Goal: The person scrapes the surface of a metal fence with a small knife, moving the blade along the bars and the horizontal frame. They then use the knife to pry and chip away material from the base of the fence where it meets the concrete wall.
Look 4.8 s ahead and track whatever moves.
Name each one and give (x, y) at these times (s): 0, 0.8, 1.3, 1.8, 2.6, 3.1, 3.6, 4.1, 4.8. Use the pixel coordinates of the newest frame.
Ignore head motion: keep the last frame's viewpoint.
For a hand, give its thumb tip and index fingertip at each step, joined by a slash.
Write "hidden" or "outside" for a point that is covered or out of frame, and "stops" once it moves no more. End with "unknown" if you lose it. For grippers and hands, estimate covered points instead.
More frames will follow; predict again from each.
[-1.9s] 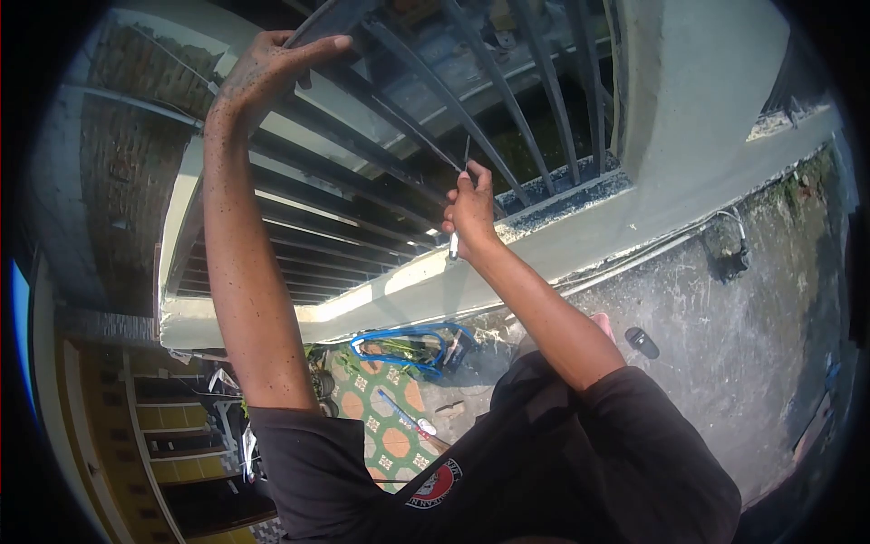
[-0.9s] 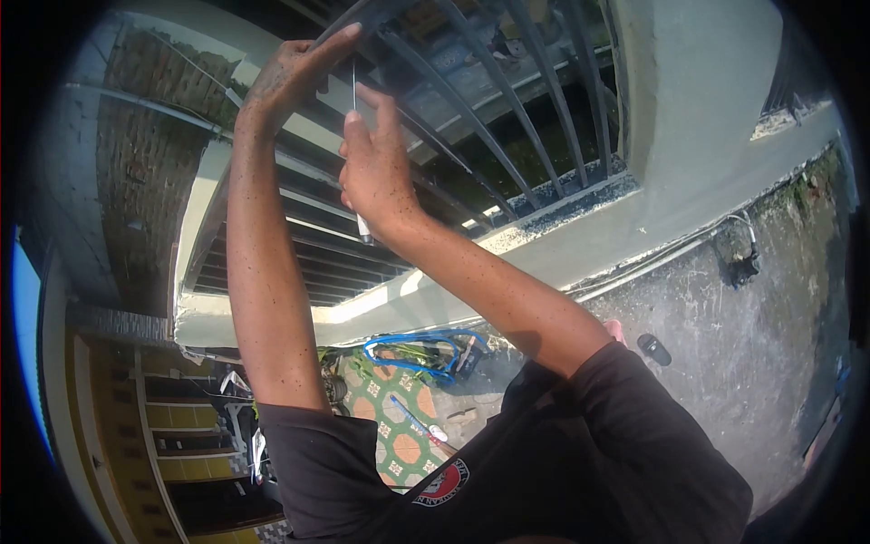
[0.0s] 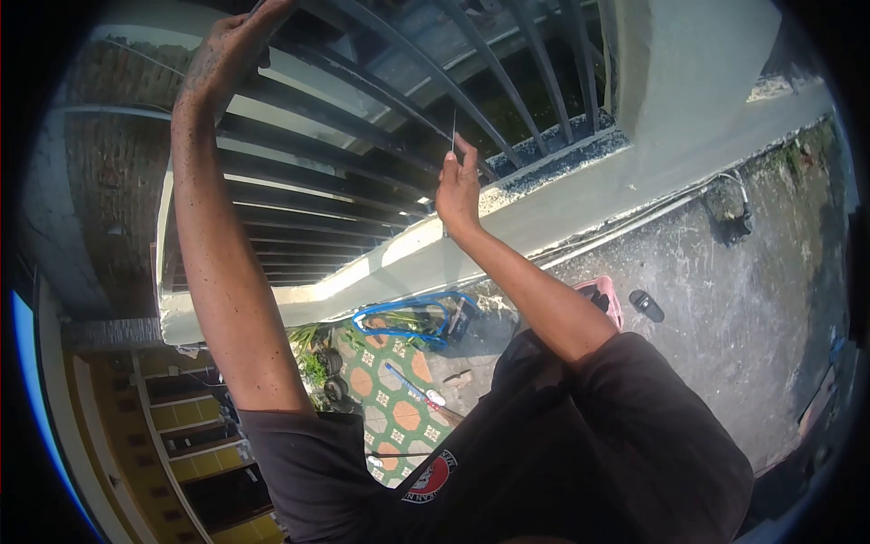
small white-handled knife: (450, 169) (477, 195) (495, 209) (499, 204) (494, 194) (515, 196) (491, 172) (483, 168) (485, 167)
left hand: (292, 3)/(276, 46) (356, 70)/(318, 60) (347, 46)/(380, 59) (355, 49)/(381, 65) (355, 49)/(381, 68) (355, 49)/(383, 71) (357, 51)/(381, 58) (357, 51)/(380, 64) (356, 50)/(384, 65)
right hand: (450, 153)/(458, 137) (478, 174)/(479, 161) (498, 188)/(500, 180) (502, 194)/(503, 183) (492, 193)/(491, 183) (515, 192)/(513, 190) (494, 176)/(500, 169) (483, 175)/(491, 175) (490, 175)/(492, 172)

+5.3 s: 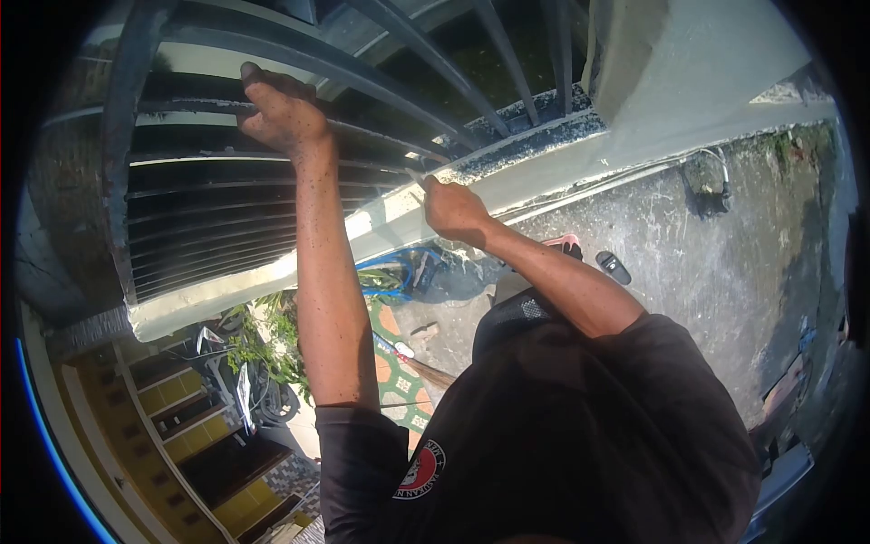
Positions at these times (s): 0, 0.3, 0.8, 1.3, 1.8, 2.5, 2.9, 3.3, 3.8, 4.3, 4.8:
small white-handled knife: (424, 184) (431, 205) (434, 162) (433, 161) (446, 162) (446, 154) (438, 154) (434, 151) (421, 152) stops
left hand: (252, 70)/(287, 79) (255, 69)/(283, 73) (243, 79)/(264, 53) (242, 80)/(264, 53) (249, 66)/(284, 65) (246, 80)/(260, 58) (246, 71)/(257, 60) (247, 72)/(256, 62) (248, 83)/(264, 57) (292, 96)/(338, 104) (294, 95)/(335, 101)
right hand: (436, 203)/(436, 192) (433, 217)/(439, 217) (442, 171)/(445, 169) (441, 177)/(442, 172) (452, 169)/(453, 166) (452, 168)/(451, 163) (438, 170)/(437, 161) (445, 167)/(443, 161) (433, 172)/(434, 168) (443, 170)/(443, 165) (435, 170)/(439, 165)

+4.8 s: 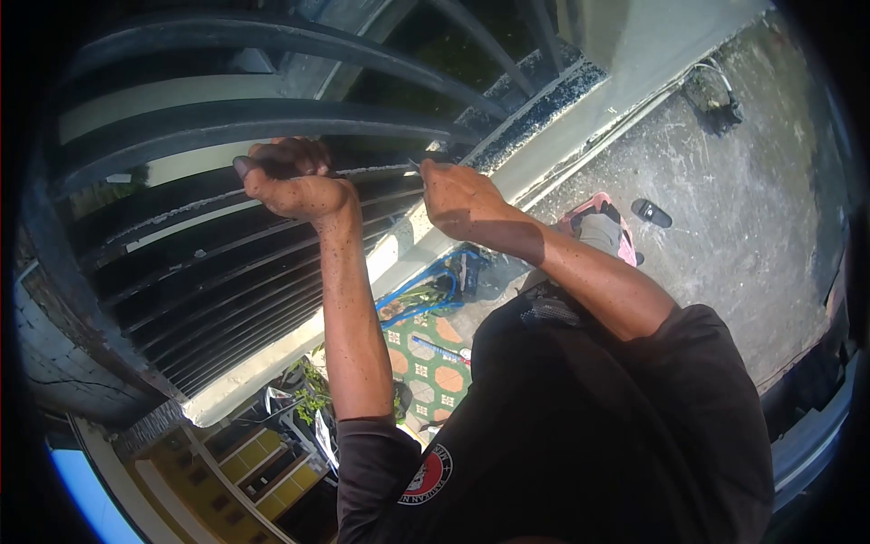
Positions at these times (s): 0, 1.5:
small white-handled knife: (417, 167) (457, 164)
left hand: (236, 171)/(290, 155) (277, 164)/(316, 136)
right hand: (439, 185)/(441, 177) (466, 177)/(463, 172)

